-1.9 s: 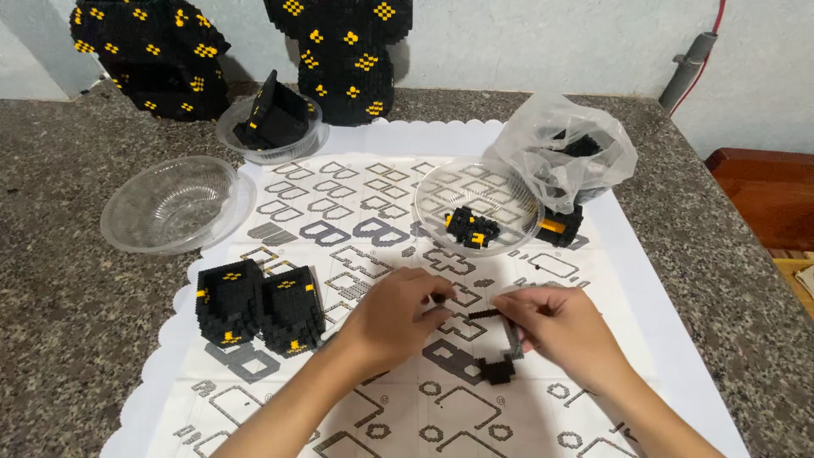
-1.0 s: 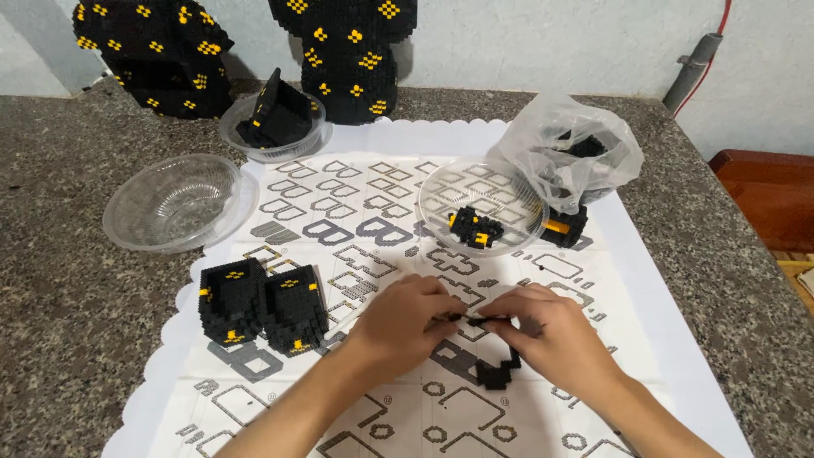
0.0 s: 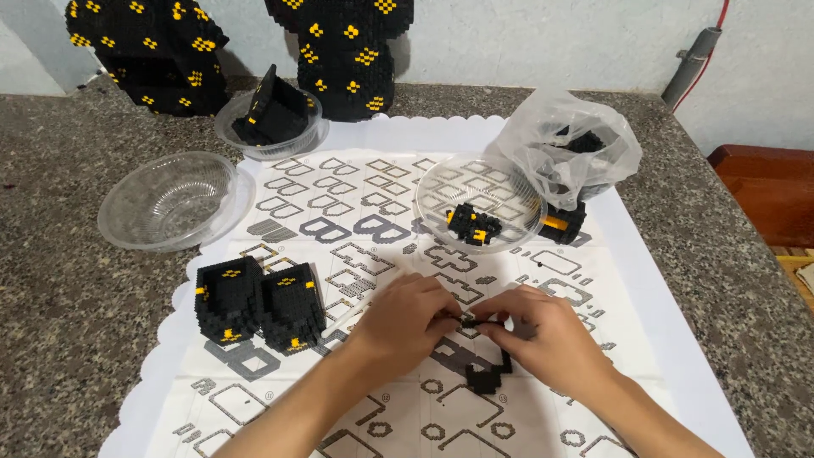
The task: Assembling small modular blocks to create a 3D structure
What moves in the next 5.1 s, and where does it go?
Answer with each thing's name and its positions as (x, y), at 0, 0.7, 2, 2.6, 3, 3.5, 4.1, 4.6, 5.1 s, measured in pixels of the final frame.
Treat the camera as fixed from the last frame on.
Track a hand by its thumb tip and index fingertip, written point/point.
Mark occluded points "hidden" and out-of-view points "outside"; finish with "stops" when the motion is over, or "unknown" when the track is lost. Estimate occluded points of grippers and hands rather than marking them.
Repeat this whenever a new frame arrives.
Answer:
small white plastic hammer: hidden hidden (408, 268) (408, 268) (408, 268) (408, 268) (421, 276) (434, 283) (464, 294)
left hand: (454, 323)/(457, 316) (459, 322)/(455, 320) (455, 323)/(453, 322) (455, 320)/(456, 322) (439, 332)/(459, 324) (438, 334)/(460, 326) (418, 281)/(416, 262) (436, 291)/(443, 298) (457, 302)/(452, 309)
right hand: (491, 329)/(472, 318) (489, 329)/(472, 318) (487, 330)/(471, 319) (488, 328)/(472, 319) (483, 329)/(474, 318) (489, 329)/(476, 318) (484, 327)/(474, 316) (496, 319)/(484, 310) (503, 377)/(478, 287)

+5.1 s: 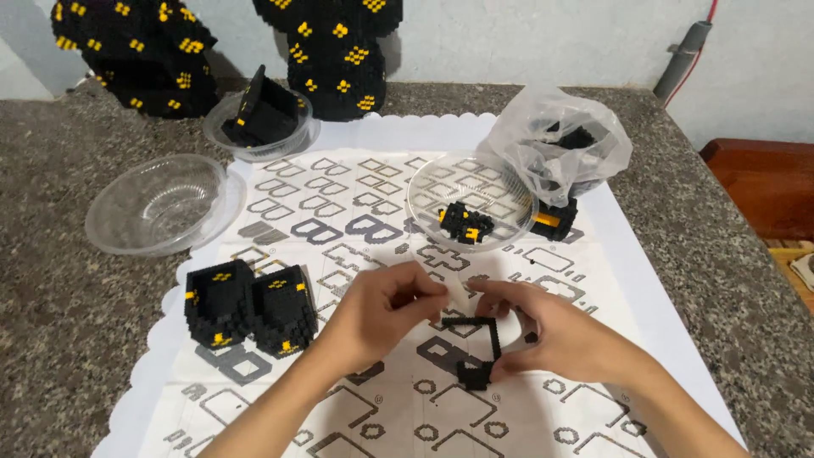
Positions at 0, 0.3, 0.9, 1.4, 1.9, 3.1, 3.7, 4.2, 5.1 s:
black block frame assembly: (478, 351) (472, 351) (462, 353) stops
small white plastic hammer: (453, 291) (460, 308) (466, 314) (471, 302) (443, 307) (454, 316) (443, 310) (435, 311) (453, 310)
left hand: (446, 300)/(442, 308) (449, 320)/(448, 324) (460, 322)/(447, 333) (465, 311)/(464, 313) (442, 310)/(427, 320) (452, 323)/(443, 330) (442, 314)/(428, 329) (430, 318)/(424, 326) (450, 314)/(440, 327)
right hand: (495, 373)/(468, 284) (487, 372)/(460, 287) (477, 374)/(462, 274) stops

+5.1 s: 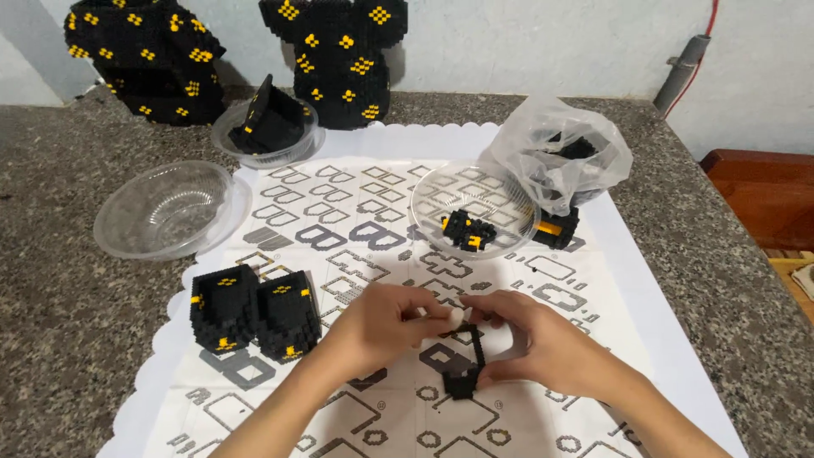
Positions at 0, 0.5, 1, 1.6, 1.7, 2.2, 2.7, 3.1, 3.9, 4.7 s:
black block frame assembly: (463, 360) (463, 361) (463, 359) (473, 328) (474, 326) (485, 333) (484, 335) (486, 333) (486, 340) (486, 340)
small white plastic hammer: (457, 318) (436, 329) (429, 297) hidden hidden hidden hidden hidden hidden hidden
left hand: (454, 321)/(444, 335) (433, 336)/(425, 342) (429, 304)/(427, 313) (436, 291)/(440, 290) (443, 298)/(449, 290) (449, 311)/(455, 299) (445, 311)/(454, 298) (438, 296)/(449, 244) (448, 312)/(452, 278) (440, 302)/(443, 257)
right hand: (481, 381)/(466, 300) (482, 380)/(463, 301) (479, 381)/(461, 307) (484, 324)/(475, 296) (486, 316)/(477, 295) (495, 299)/(480, 301) (495, 305)/(479, 302) (496, 299)/(485, 300) (531, 260)/(521, 281) (531, 268)/(544, 248)

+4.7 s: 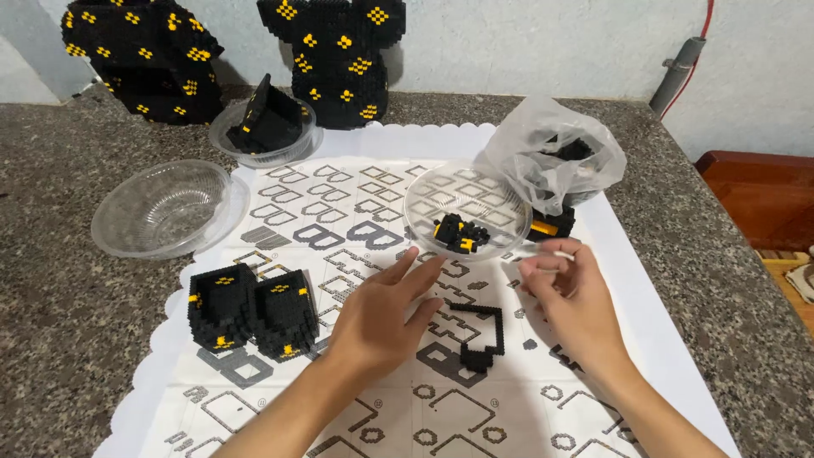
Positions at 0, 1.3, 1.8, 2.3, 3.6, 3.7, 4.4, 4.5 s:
clear plastic bowl of loose black and yellow blocks: (468, 211) (467, 228) (467, 226) (467, 226) (479, 240) (475, 237) (475, 213) (475, 213)
small black brick: hidden (514, 355) (516, 353) (516, 353) (516, 353) (516, 353) (506, 334) (500, 329)
left hand: (436, 301)/(439, 257) (435, 278)/(432, 245) (460, 334)/(483, 330) (450, 272)/(449, 245) (449, 287)/(449, 287) (449, 288)/(452, 277) (486, 332)/(493, 295) (494, 345)/(511, 302)
right hand: (526, 268)/(539, 248) (506, 345)/(548, 341) (546, 426)/(552, 411) (526, 272)/(518, 242) (549, 327)/(529, 345) (534, 343)/(518, 351) (507, 346)/(502, 334) (503, 339)/(495, 326)

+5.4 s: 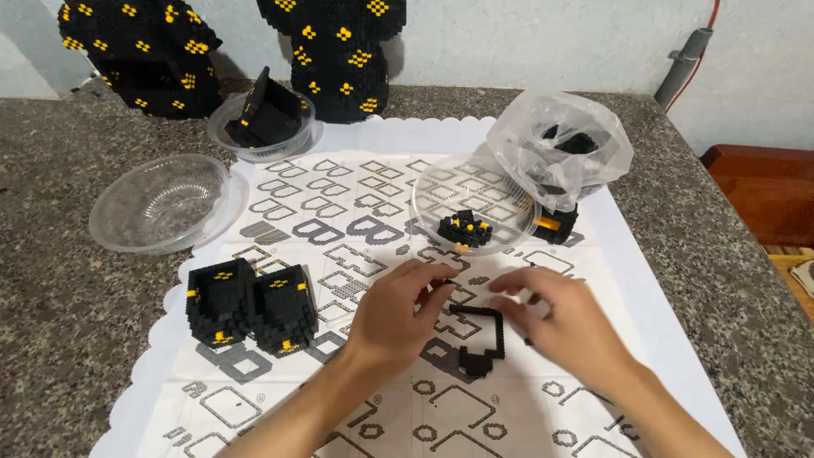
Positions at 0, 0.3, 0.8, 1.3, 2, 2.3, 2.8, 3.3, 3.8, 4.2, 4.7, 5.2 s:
black block frame assembly: (481, 340) (483, 345) (473, 335) (470, 337) (458, 338) (456, 339) stops
small black brick: (448, 281) (451, 284) (466, 292) hidden hidden hidden hidden hidden hidden hidden hidden hidden
left hand: (449, 288)/(456, 274) (450, 289)/(459, 279) (454, 296)/(467, 288) (460, 303)/(469, 298) (462, 305)/(466, 299) (464, 309)/(469, 302) stops
right hand: (492, 302)/(489, 292) (479, 319)/(472, 303) (497, 315)/(479, 299) (490, 320)/(477, 314) (478, 327)/(472, 317) (476, 330)/(468, 320) (476, 328)/(470, 320) (474, 330)/(468, 323) (473, 331)/(469, 325) (472, 333)/(463, 321) stops

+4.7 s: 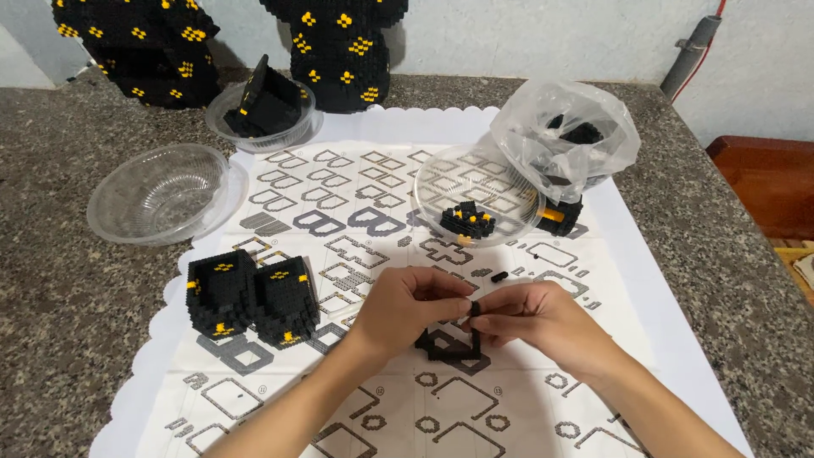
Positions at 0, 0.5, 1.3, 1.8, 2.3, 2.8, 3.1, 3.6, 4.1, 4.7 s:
black block frame assembly: (454, 335) (455, 336) (473, 338) stops
small white plastic hammer: hidden hidden hidden hidden (448, 286) (448, 296) (452, 282) (442, 297) (454, 277) (447, 304)
left hand: (468, 307)/(468, 292) (464, 305)/(471, 297) (463, 308)/(470, 294) (420, 286)/(421, 284) (435, 288)/(431, 310) (441, 299)/(441, 298) (442, 291)/(455, 295) (441, 304)/(442, 307) (447, 283)/(447, 300) (441, 307)/(416, 330)
right hand: (475, 326)/(465, 318) (473, 325)/(460, 315) (479, 306)/(464, 295) (481, 370)/(469, 276) (495, 355)/(463, 281) (498, 358)/(463, 279) (495, 354)/(474, 276) stops

